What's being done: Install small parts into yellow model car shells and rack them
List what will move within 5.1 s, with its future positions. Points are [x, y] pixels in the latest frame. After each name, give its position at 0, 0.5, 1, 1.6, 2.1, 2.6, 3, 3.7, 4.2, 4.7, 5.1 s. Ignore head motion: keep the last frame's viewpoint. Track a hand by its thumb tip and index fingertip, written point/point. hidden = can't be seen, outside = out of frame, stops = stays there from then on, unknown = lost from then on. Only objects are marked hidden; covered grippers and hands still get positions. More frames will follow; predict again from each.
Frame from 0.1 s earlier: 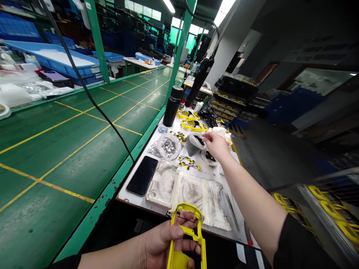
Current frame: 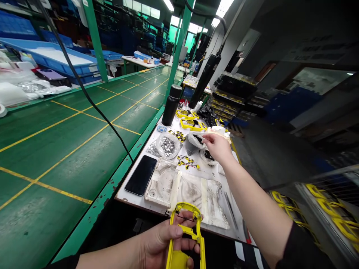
yellow model car shell: [185, 249] [186, 251] [185, 250] [185, 249] [187, 259] [184, 262] [185, 263] [184, 258] stops
black electric screwdriver: [204, 81] [204, 81] [215, 96] [220, 92] [206, 112] [267, 196] [264, 202] [254, 202] stops
left hand: [183, 236]/[191, 219] [184, 238]/[192, 219] [184, 236]/[192, 217] [185, 237]/[193, 217] [186, 235]/[193, 217] [188, 232]/[195, 217] [188, 230]/[196, 217] stops
right hand: [201, 139]/[203, 138] [195, 162]/[197, 157] [185, 159]/[183, 149] [190, 146]/[192, 141] [211, 121]/[206, 112] [246, 194]/[235, 176] [248, 202]/[237, 180] [228, 198]/[228, 190] [224, 194]/[225, 187] [223, 191]/[225, 189] [225, 192]/[227, 191]

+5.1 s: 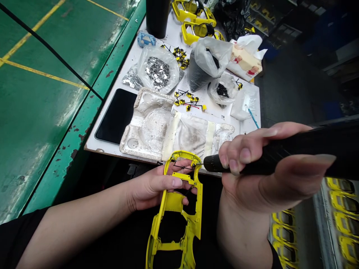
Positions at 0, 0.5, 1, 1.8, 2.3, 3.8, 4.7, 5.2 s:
yellow model car shell: [176, 211] [175, 211] [175, 210] [183, 220] [201, 233] [182, 146] [180, 140] [185, 141]
black electric screwdriver: [283, 152] [283, 154] [284, 156] [262, 7] hidden outside stops
stained white molded jig: [148, 124] [148, 124] [148, 124] [148, 124] [148, 124] [151, 131] [150, 128] [149, 127]
left hand: [184, 184]/[194, 167] [184, 184]/[194, 167] [184, 185]/[194, 166] [194, 181]/[197, 172] [212, 207]/[208, 178] [149, 162]/[145, 148] [150, 150]/[140, 127] [143, 146]/[147, 134]
right hand: [303, 145]/[276, 140] [314, 154]/[271, 142] [301, 156]/[266, 144] outside/[350, 114] [299, 179]/[284, 166] [200, 158]/[196, 125] [194, 154]/[189, 119] [254, 140]/[266, 123]

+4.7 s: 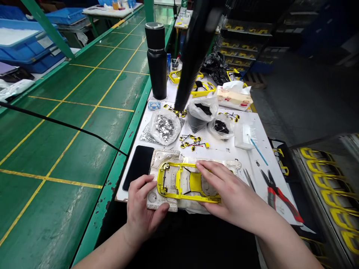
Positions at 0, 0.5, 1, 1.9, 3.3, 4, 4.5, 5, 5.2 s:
thin blue brush: [259, 152] [259, 152] [257, 149] [255, 186] [205, 190] [200, 175] [202, 174] [231, 177] [270, 162]
left hand: [165, 201]/[156, 182] [160, 195]/[162, 186] [159, 194]/[162, 182] [165, 199]/[161, 184] [170, 203]/[160, 184] [169, 201]/[160, 186] [169, 201]/[160, 185] [167, 200]/[159, 184] [159, 197]/[156, 181]
right hand: [206, 196]/[194, 165] [258, 182]/[262, 166] [261, 164]/[260, 156] [288, 199]/[287, 198] [226, 191]/[231, 190] [219, 182]/[223, 179] [220, 181]/[225, 179] [257, 182]/[261, 184] [312, 173]/[315, 178]

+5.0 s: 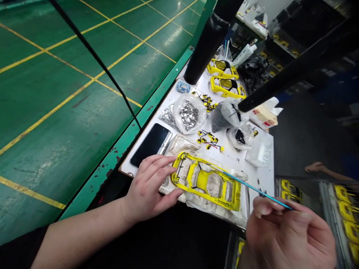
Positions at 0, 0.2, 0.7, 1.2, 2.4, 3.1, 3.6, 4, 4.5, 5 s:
thin blue brush: [255, 189] [294, 188] [288, 172] [281, 169] [276, 176] stops
metal tweezers: [248, 207] [248, 207] [248, 207] [248, 207] [249, 193] [218, 206] [205, 202] [198, 189] [190, 185] [190, 186]
left hand: [180, 189]/[178, 172] [174, 184]/[179, 168] [195, 122]/[182, 122] [190, 121]/[184, 121] [187, 119]/[185, 116] [191, 188]/[211, 188] [178, 192]/[207, 187] [177, 186]/[183, 176] [175, 185]/[176, 181] [173, 183]/[178, 180]
right hand: [295, 206]/[290, 207] [344, 214]/[336, 217] [303, 186]/[296, 186] [298, 183]/[287, 181] [250, 201]/[247, 199] [216, 208]/[210, 200] [201, 203]/[197, 203] [198, 190]/[195, 192] [191, 185]/[194, 197] [191, 184]/[193, 196]

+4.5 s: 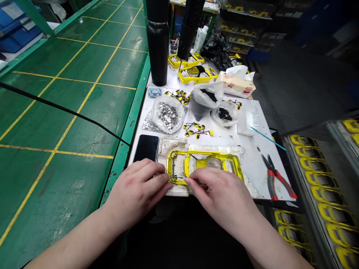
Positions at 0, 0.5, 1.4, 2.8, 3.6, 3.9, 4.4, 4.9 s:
metal tweezers: [186, 179] [187, 179] [228, 170] [212, 174] [198, 175] [193, 161] [187, 156] [185, 156]
left hand: [171, 184]/[171, 180] [169, 183]/[173, 178] [171, 145]/[169, 147] [186, 168]/[191, 167] [180, 175]/[186, 171] [166, 159]/[167, 155] [168, 162]/[171, 161] [170, 163]/[172, 161]
right hand: [187, 178]/[195, 187] [187, 177]/[194, 187] [222, 171]/[222, 173] [212, 176]/[210, 177] [200, 175]/[199, 178] [192, 160]/[192, 164] [188, 157]/[192, 163] [186, 157]/[190, 162]

